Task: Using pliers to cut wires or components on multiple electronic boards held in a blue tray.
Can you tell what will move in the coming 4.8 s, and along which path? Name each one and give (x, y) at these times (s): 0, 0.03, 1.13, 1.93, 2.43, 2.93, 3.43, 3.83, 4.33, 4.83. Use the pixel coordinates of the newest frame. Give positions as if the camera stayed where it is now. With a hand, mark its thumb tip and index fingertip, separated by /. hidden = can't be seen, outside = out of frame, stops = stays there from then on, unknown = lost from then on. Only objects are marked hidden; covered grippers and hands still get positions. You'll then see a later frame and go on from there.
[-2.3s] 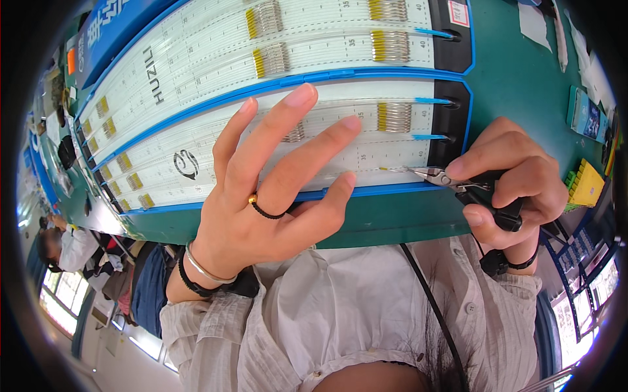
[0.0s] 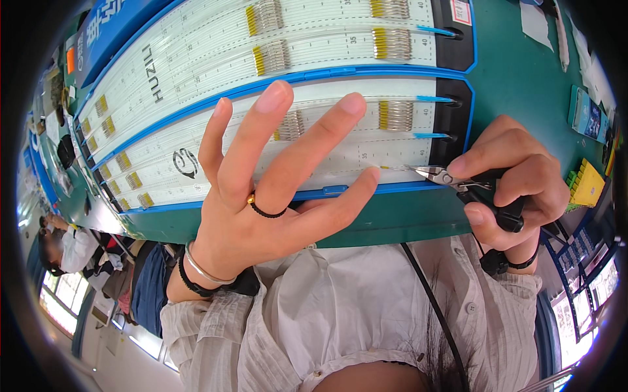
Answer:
black-handled pliers: hidden hidden (483, 181) (560, 258) hidden hidden hidden outside (599, 273) hidden
yellow foam winding board: (588, 185) (588, 185) (588, 185) (588, 185) (588, 185) (585, 170) (593, 197) (598, 217) stops
left hand: (327, 177)/(361, 176) (327, 177)/(362, 176) (319, 180)/(354, 168) (236, 197)/(218, 162) (234, 193)/(218, 161) (236, 191)/(219, 157) (237, 206)/(197, 164) (404, 367)/(511, 343) (248, 365)/(268, 348) (214, 321)/(242, 319)

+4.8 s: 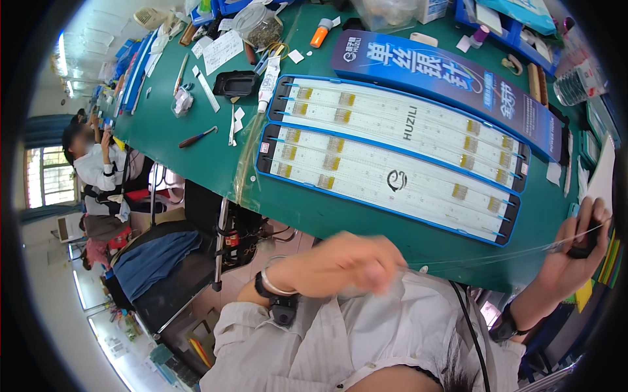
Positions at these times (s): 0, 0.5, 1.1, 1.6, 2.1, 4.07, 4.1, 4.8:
black-handled pliers: (585, 241) (462, 256) (456, 256) (454, 254) (451, 254) (449, 251) stops
fishing hook rig with clear line: (481, 256) (330, 227) (328, 223) (332, 221) (331, 218) stops
left hand: (379, 275)/(387, 287) (235, 183)/(240, 164) (240, 169)/(242, 166) (245, 176)/(251, 181) (236, 172)/(247, 175) (254, 167)/(252, 162) (253, 167)/(249, 162) (252, 164)/(237, 160)
right hand: (600, 222)/(593, 225) (442, 250)/(438, 251) (440, 250)/(437, 256) (436, 250)/(432, 255) (432, 251)/(429, 256) (429, 249)/(426, 254) stops

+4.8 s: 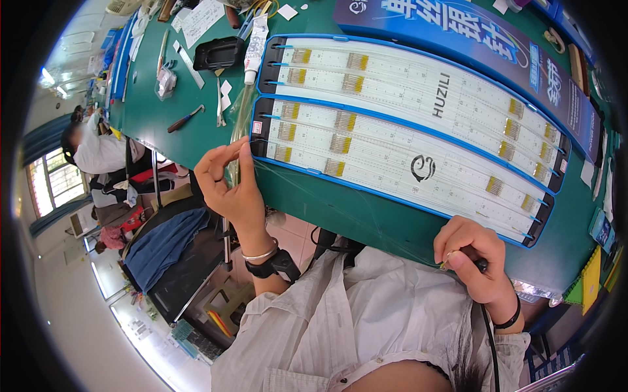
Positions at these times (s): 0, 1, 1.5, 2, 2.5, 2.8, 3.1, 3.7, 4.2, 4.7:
black-handled pliers: (473, 259) (475, 263) (512, 259) (518, 243) (577, 246) (548, 241) (528, 232) stops
fishing hook rig with clear line: (341, 210) (353, 212) (465, 227) (490, 209) (486, 211) (485, 211) (491, 210) (493, 208) (492, 206) (492, 202)
left hand: (244, 147)/(226, 145) (263, 142)/(253, 137) (421, 186)/(428, 184) (467, 200)/(478, 189) (468, 206)/(476, 197) (465, 204)/(471, 192) (468, 203)/(471, 198) (466, 194)/(460, 196) (464, 206)/(461, 208) (463, 218)/(474, 216)
right hand: (450, 255)/(448, 259) (448, 259)/(448, 262) (492, 232)/(503, 229) (502, 220)/(511, 213) (553, 213)/(593, 186) (526, 249)/(565, 218) (512, 243)/(544, 224) (514, 242)/(538, 235) (510, 244)/(536, 235) (510, 240)/(536, 233)

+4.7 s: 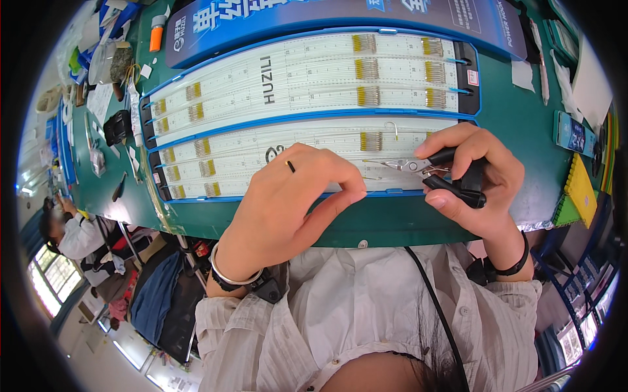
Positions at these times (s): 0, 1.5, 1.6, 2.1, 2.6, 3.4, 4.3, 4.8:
black-handled pliers: (441, 172) (429, 178) (429, 178) (430, 176) (427, 175) (433, 183) (443, 180) (452, 186)
fishing hook rig with clear line: (373, 162) (372, 164) (373, 165) (374, 161) (371, 160) (372, 176) (385, 173) (399, 177)
left hand: (348, 190)/(348, 187) (347, 170)/(354, 162) (349, 171)/(354, 163) (349, 168)/(350, 165) (348, 170)/(349, 163) (347, 187)/(353, 160) (331, 199)/(340, 183) (331, 142)/(331, 137)
right hand: (421, 195)/(456, 175) (406, 205)/(445, 180) (406, 203)/(445, 181) (409, 193)/(446, 178) (404, 209)/(447, 181) (420, 198)/(453, 186) (431, 194)/(461, 183) (437, 200)/(466, 183)

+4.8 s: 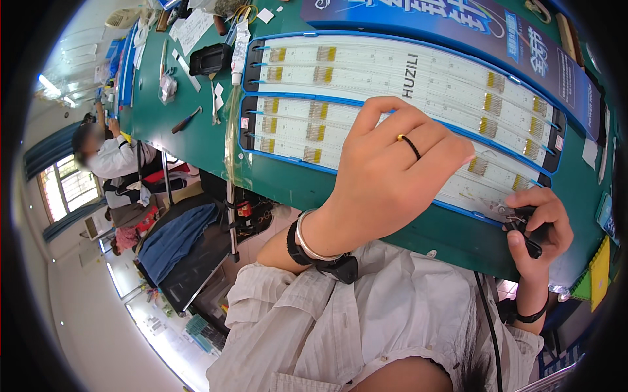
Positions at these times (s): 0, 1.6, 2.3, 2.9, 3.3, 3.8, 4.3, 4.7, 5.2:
black-handled pliers: (520, 225) (510, 219) stops
fishing hook rig with clear line: (491, 204) (465, 197) (464, 201) (461, 199) (465, 200) (466, 201) (462, 197) stops
left hand: (452, 154)/(459, 150) (421, 231)/(441, 195) (426, 217)/(444, 205) (407, 210)/(432, 197) (416, 208)/(444, 200) (419, 208)/(447, 200) (417, 203)/(437, 194) (410, 203)/(435, 198) (409, 200)/(435, 193)
right hand: (505, 234)/(531, 227) (498, 227)/(523, 225) (498, 232)/(522, 230) stops

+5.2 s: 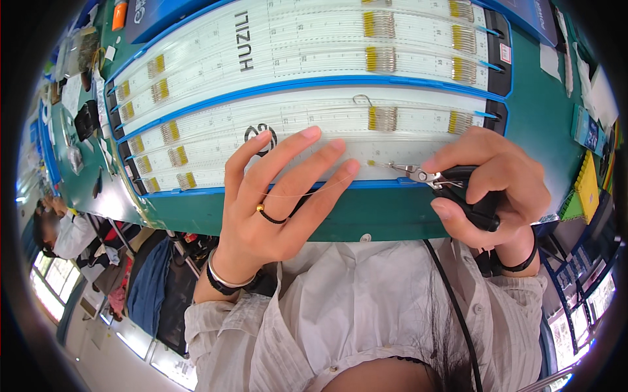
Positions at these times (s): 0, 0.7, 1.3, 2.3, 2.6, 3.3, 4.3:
black-handled pliers: (453, 184) (506, 173) (505, 144) (515, 139) (521, 131) (536, 145) (527, 148)
left hand: (315, 186)/(343, 170) (345, 200)/(326, 212) (304, 97)/(296, 117) (366, 125)/(379, 108) (370, 133)/(362, 118) (320, 132)/(307, 118) (323, 106)/(314, 97)
right hand: (438, 201)/(473, 195) (503, 165)/(529, 163) (498, 128)/(518, 131) (509, 120)/(529, 127) (515, 113)/(533, 124) (538, 131)/(548, 134) (536, 136)/(548, 138)

